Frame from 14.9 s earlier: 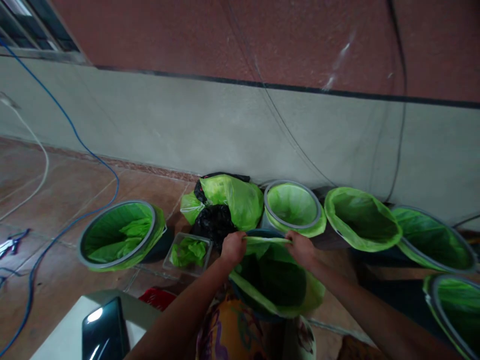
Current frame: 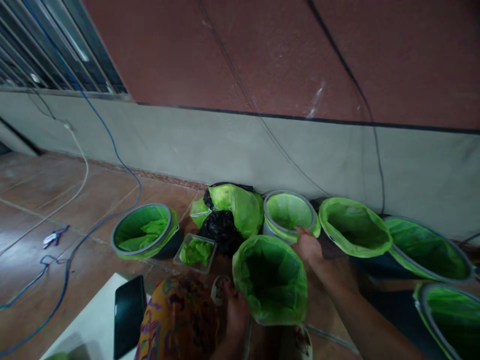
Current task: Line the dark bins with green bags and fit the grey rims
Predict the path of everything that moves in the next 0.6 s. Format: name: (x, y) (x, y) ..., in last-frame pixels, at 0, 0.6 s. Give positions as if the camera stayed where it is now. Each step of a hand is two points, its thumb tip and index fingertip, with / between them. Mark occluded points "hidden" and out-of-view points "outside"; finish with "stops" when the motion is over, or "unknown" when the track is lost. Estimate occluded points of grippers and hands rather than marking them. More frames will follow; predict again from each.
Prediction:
left hand: (250, 289)/(248, 279) (232, 248)/(232, 245)

